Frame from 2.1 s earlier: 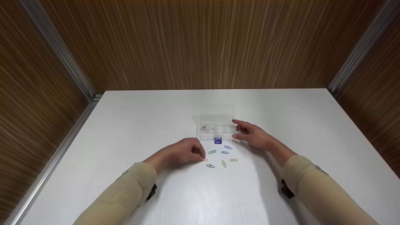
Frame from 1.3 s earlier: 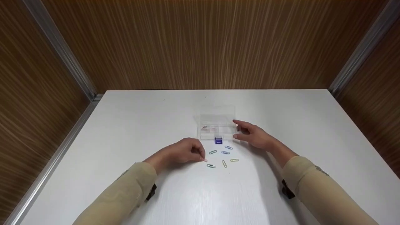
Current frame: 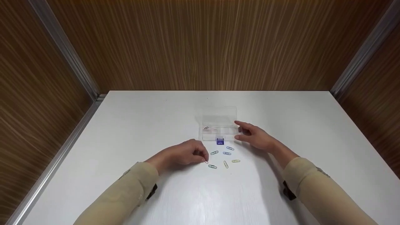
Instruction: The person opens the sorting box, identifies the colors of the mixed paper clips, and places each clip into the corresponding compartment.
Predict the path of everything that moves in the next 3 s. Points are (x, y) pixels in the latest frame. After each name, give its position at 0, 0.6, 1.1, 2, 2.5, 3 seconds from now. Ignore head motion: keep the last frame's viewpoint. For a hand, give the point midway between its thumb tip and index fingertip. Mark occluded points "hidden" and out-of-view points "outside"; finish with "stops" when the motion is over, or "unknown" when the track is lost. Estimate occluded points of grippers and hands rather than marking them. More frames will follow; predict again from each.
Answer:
left hand: (208, 159) (207, 159) (208, 159) (208, 158) (209, 156) (212, 136)

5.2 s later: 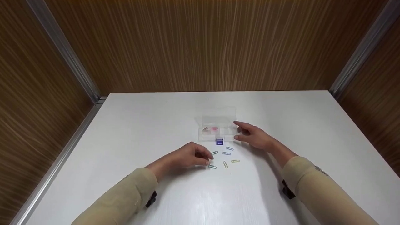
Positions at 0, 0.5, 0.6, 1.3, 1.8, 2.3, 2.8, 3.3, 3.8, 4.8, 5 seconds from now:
green paper clip: (212, 166) (212, 166) (212, 166) (213, 166) (213, 167) (213, 168) (213, 168) (213, 168) (213, 167) (215, 145) (217, 134)
left hand: (215, 161) (216, 164) (215, 164) (215, 165) (215, 165) (214, 166) (214, 166) (213, 166) (214, 165) (217, 144) (218, 132)

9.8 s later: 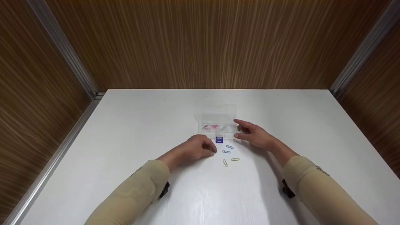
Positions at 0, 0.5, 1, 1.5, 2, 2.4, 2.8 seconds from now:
green paper clip: (214, 153) (214, 152) (213, 152) (213, 153) (215, 145) (218, 125) (221, 116)
left hand: (218, 152) (217, 153) (218, 151) (217, 150) (217, 142) (219, 122) (223, 113)

